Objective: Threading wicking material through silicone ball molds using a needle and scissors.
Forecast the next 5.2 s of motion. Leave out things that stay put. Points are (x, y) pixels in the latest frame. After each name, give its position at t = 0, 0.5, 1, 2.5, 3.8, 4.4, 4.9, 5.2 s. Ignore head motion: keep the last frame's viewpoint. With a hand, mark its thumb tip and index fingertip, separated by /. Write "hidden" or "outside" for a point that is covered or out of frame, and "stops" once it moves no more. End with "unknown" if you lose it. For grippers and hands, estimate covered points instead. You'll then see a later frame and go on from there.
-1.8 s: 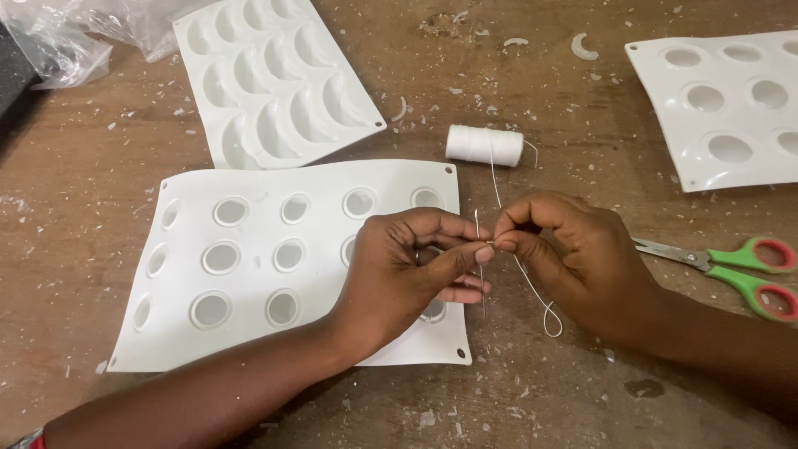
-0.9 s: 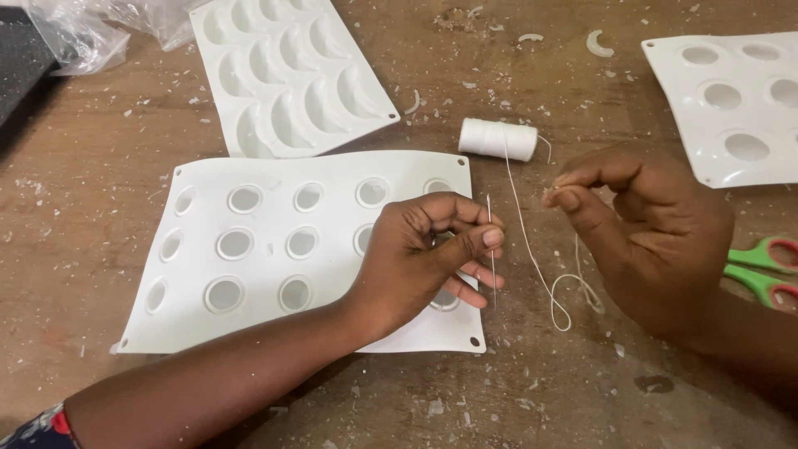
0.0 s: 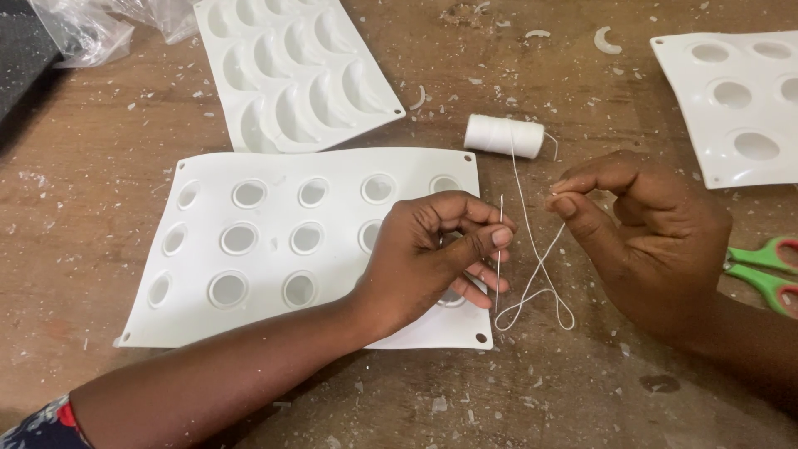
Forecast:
long metal needle: (499, 252) (501, 252) hidden hidden (519, 276) (521, 277) (522, 278) hidden
white wick thread: (541, 264) (546, 272) (529, 265) (539, 276) (530, 276) (530, 274) (522, 284) (522, 276)
left hand: (499, 233)/(510, 231) (500, 234)/(518, 225) (504, 246)/(520, 238) (512, 253)/(528, 250) (509, 246)/(499, 216) (507, 230)/(512, 215) (517, 242)/(500, 218) (515, 233)/(495, 214)
right hand: (568, 200)/(570, 190) (557, 209)/(562, 199) (536, 228)/(531, 212) (544, 232)/(529, 228) (531, 235)/(512, 243) (540, 223)/(525, 241) (527, 238)/(512, 243) (531, 227)/(515, 234)

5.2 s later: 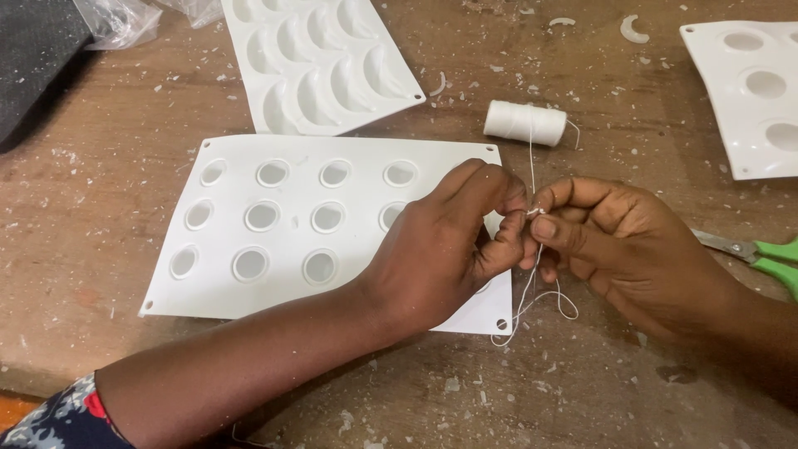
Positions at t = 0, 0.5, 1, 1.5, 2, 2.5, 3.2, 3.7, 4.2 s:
long metal needle: hidden hidden hidden hidden hidden hidden hidden (560, 270) (644, 210)
white wick thread: (536, 272) (537, 268) (536, 271) (532, 272) (535, 272) (536, 274) (548, 254) (543, 254) (543, 247)
left hand: (530, 228)/(510, 208) (511, 196)/(517, 179) (522, 223)/(521, 203) (494, 199)/(496, 201) (527, 234)/(534, 201) (510, 220)/(511, 222) (524, 238)/(516, 237) (508, 209)/(508, 219) (511, 215)/(506, 225)
right hand: (547, 222)/(529, 229) (551, 218)/(536, 225) (544, 226)/(527, 227) (544, 234)/(531, 237) (542, 234)/(529, 239) (535, 249)/(521, 248) (544, 229)/(553, 226) (545, 211)/(536, 193) (567, 217)/(564, 222)

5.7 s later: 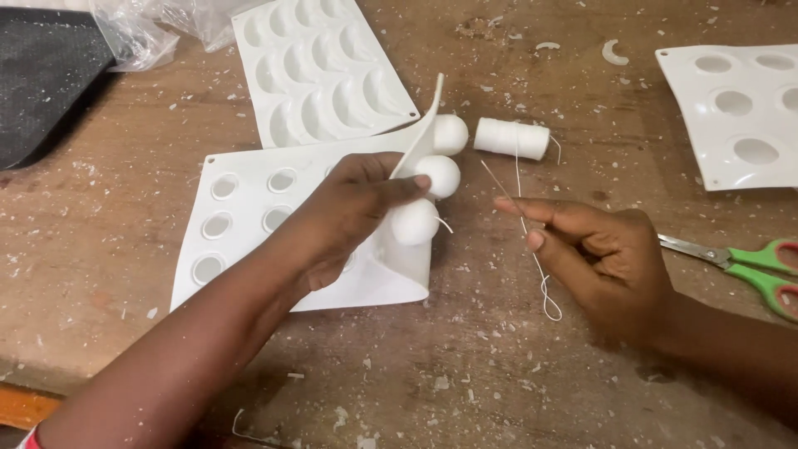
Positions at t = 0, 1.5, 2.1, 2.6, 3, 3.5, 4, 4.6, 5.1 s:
white silicone ball mold: (318, 218) (325, 221) (329, 222) (329, 224) (329, 225) (335, 229) (341, 228) (350, 229) (348, 231)
long metal needle: (511, 200) (493, 240) (495, 242) (496, 242) (499, 235) (504, 243) (495, 243) hidden hidden
white wick thread: (539, 268) (522, 210) (526, 211) (521, 211) (547, 293) (535, 212) (538, 205) (532, 196) (550, 291)
left hand: (428, 185)/(435, 194) (433, 204)/(431, 185) (447, 215)/(442, 199) (455, 225)/(442, 222) (454, 239)/(425, 210) (468, 244)/(454, 207) (483, 231)/(478, 215) (466, 214)/(478, 215) (470, 217)/(471, 221)
right hand: (538, 236)/(511, 209) (522, 266)/(485, 230) (519, 266)/(482, 232) (519, 264)/(488, 237) (529, 259)/(497, 236) (550, 265)/(515, 247) (510, 259)/(493, 246) (507, 248)/(496, 256) (511, 237)/(502, 239)

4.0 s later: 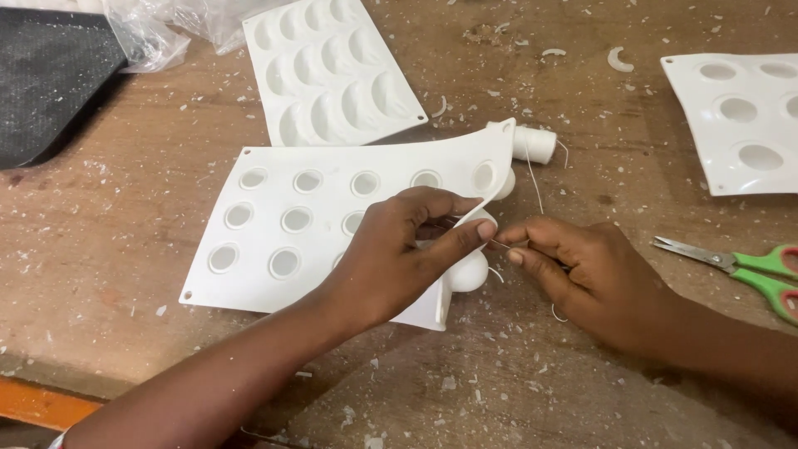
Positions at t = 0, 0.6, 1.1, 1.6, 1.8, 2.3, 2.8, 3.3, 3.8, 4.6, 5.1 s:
white silicone ball mold: (343, 227) (352, 228) (350, 230) (353, 227) (352, 229) (359, 233) (359, 231) stops
long metal needle: (496, 243) hidden hidden hidden hidden (457, 211) (513, 187) (570, 162) (679, 103) hidden hidden
white wick thread: (540, 206) (533, 197) (550, 292) (538, 270) (527, 265) (521, 244) (514, 225) (509, 206) (530, 258) (524, 240) (519, 246)
left hand: (485, 232)/(480, 216) (468, 214)/(479, 215) (471, 217)/(473, 222) (481, 219)/(476, 223) (472, 218)/(468, 223) (437, 174)/(439, 188) (502, 220)/(496, 199) (497, 239)/(493, 228) (495, 236)/(493, 229) (480, 217)/(483, 208) (478, 217)/(481, 209)
right hand: (511, 260)/(494, 246) (508, 249)/(497, 256) (512, 238)/(503, 239) (525, 232)/(520, 167) (514, 310)/(468, 208) (516, 279)/(507, 250) (507, 238)/(498, 230) (554, 170)/(545, 172) (702, 112)/(696, 122) (516, 241)/(493, 203) (522, 231)/(503, 207)

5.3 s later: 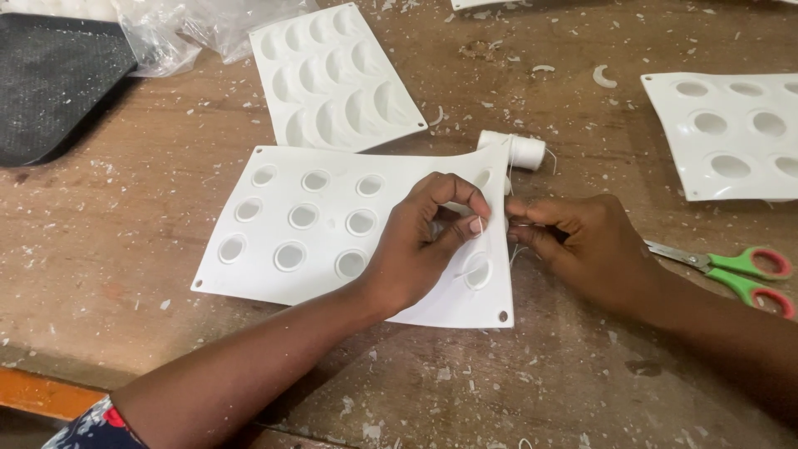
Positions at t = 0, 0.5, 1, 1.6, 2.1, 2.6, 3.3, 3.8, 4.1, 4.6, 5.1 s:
white silicone ball mold: (357, 229) (359, 231) (361, 235) (361, 235) (361, 235) (361, 235) (355, 247) (356, 246) (353, 242) (356, 230) (362, 230)
long metal needle: hidden hidden hidden hidden hidden (606, 240) (619, 253) stops
white wick thread: (515, 249) (520, 255) (547, 256) (539, 233) (535, 231) (614, 298) stops
green and red scissors: (723, 268) (723, 268) (723, 268) (723, 268) (723, 268) (728, 273) (731, 277) outside (626, 278) (587, 319) (568, 309)
left hand: (480, 223)/(483, 215) (486, 226)/(484, 217) (484, 226)/(479, 219) (458, 233)/(474, 210) (456, 236)/(473, 216) (520, 275)/(500, 218) (505, 268)/(495, 189) (492, 261)/(481, 199) (497, 256)/(471, 189) (498, 237)/(469, 182) (506, 245)/(481, 191)
right hand: (518, 237)/(503, 212) (536, 234)/(511, 215) (590, 266)/(539, 241) (537, 267)/(540, 258) (549, 272)/(560, 261) (618, 251)/(597, 227) (750, 312)/(767, 282) (797, 251)/(767, 243) (623, 322)/(572, 318) (617, 304)/(569, 381) (588, 299)/(546, 364)

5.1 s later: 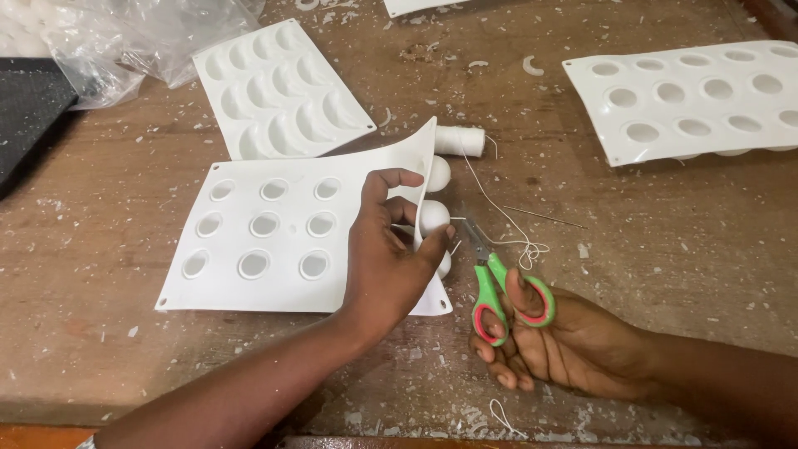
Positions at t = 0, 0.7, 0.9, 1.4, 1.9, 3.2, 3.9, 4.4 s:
white silicone ball mold: (312, 229) (312, 229) (313, 231) (303, 236) (295, 235) stops
long metal needle: (544, 217) (544, 217) (544, 217) (544, 217) (544, 217) (531, 193) (510, 237) (499, 226)
white wick thread: (524, 242) (524, 242) (524, 242) (524, 242) (524, 242) (518, 247) (506, 247) (501, 226)
green and red scissors: (493, 272) (494, 275) (530, 224) (615, 201) (614, 204) (601, 203) stops
left hand: (448, 229)/(420, 182) (446, 232)/(423, 184) (447, 235)/(424, 186) (428, 263)/(438, 225) (431, 262)/(435, 252) (468, 269)/(473, 248) (490, 279)/(489, 263) (483, 268)/(493, 254)
right hand: (522, 269)/(495, 334) (517, 272)/(514, 328) (547, 233)/(528, 279) (649, 226)/(672, 211) (652, 225)/(657, 225) (567, 213)/(578, 223) (537, 247)/(510, 242) (525, 255)/(514, 250)

